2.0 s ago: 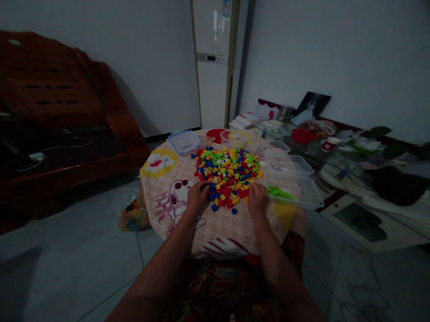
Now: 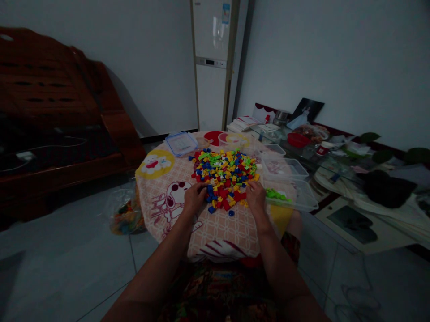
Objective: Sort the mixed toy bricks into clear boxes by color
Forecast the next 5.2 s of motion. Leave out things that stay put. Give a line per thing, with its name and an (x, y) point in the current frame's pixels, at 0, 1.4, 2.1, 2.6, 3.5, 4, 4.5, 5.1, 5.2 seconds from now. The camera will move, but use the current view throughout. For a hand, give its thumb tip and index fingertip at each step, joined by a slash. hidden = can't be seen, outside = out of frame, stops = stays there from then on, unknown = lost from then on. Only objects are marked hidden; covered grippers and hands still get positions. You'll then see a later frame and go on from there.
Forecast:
small yellow brick: hidden hidden hidden hidden (243, 186) (273, 167) hidden hidden hidden
right hand: (249, 186)/(244, 183) (249, 188)/(244, 189) (250, 184)/(246, 187) (264, 174)/(261, 171) (243, 188)/(240, 184) (273, 170)/(272, 165) (246, 184)/(242, 184) (242, 188)/(240, 186) (242, 188)/(241, 186)

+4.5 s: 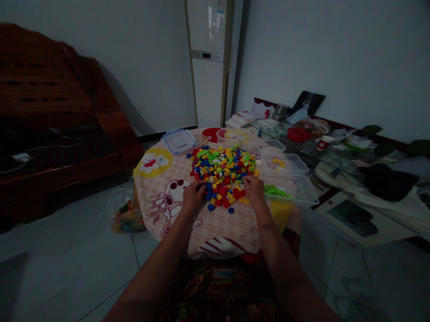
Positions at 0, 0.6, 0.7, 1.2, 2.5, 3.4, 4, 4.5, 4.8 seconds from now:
small green brick: hidden hidden (241, 184) (262, 180) hidden hidden hidden hidden hidden
right hand: (245, 181)/(241, 181) (241, 185)/(239, 183) (242, 185)/(240, 183) (261, 182)/(260, 180) (238, 189)/(238, 189) (263, 172)/(261, 171) (238, 186)/(234, 186) (232, 187)/(230, 188) (231, 188)/(227, 189)

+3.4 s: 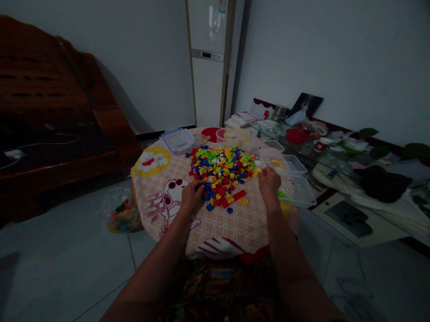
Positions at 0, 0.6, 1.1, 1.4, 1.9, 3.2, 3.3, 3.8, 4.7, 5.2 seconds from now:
long red brick: (239, 195) (239, 195) (239, 195) (239, 195) (239, 195) (237, 197) (237, 197) (264, 185) (267, 187) (269, 187)
right hand: (262, 173)/(260, 171) (237, 186)/(233, 186) (231, 187)/(229, 188) (230, 187)/(226, 189) (244, 181)/(241, 179) (241, 196)/(235, 193) (241, 196)/(236, 194) (268, 186)/(267, 186) (266, 186)/(261, 185) (233, 185)/(231, 188)

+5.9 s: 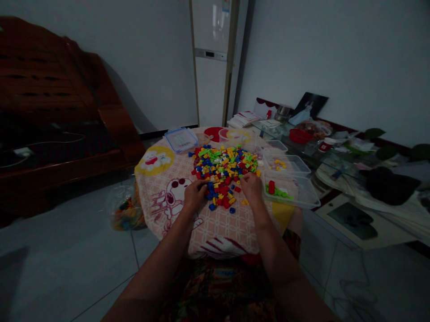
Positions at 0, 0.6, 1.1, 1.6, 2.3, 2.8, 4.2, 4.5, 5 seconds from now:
long red brick: (271, 187) (271, 187) (271, 187) (271, 187) (271, 187) (271, 187) (272, 184) (250, 176) (222, 170)
right hand: (243, 179)/(241, 181) (244, 167)/(240, 163) (228, 182)/(222, 175) (257, 174)/(254, 175) (270, 163)/(269, 163) (276, 161)/(274, 162) (270, 187)/(267, 182) (251, 182)/(247, 176) (234, 176)/(229, 170)

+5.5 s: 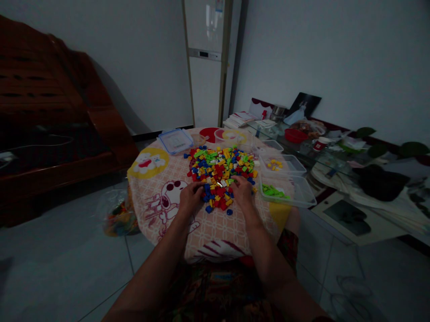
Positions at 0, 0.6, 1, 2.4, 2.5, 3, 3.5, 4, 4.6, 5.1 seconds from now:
small green brick: (232, 182) (269, 182) hidden hidden hidden hidden hidden hidden hidden hidden
left hand: (201, 188)/(204, 184) (201, 189)/(204, 185) (201, 189)/(204, 184) (221, 191)/(223, 186) (221, 191)/(223, 186) (218, 191)/(221, 186) (218, 193)/(222, 186) (218, 192)/(220, 186) (219, 194)/(223, 186) (196, 186)/(198, 183)
right hand: (233, 184)/(228, 179) (267, 184)/(265, 179) (246, 186)/(242, 185) (226, 191)/(222, 184) (226, 191)/(222, 184) (224, 190)/(218, 187) (223, 191)/(214, 186) (232, 188)/(226, 182) (222, 191)/(220, 189) (264, 182)/(264, 180)

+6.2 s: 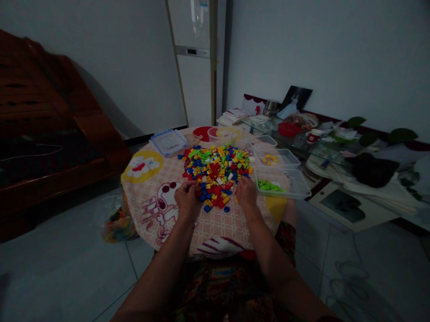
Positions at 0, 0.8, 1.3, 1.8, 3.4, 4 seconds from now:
right hand: (239, 183)/(236, 183) (252, 180)/(249, 174) (216, 183)/(215, 184) (217, 181)/(213, 182) (227, 180)/(224, 179) (229, 180)/(227, 180)

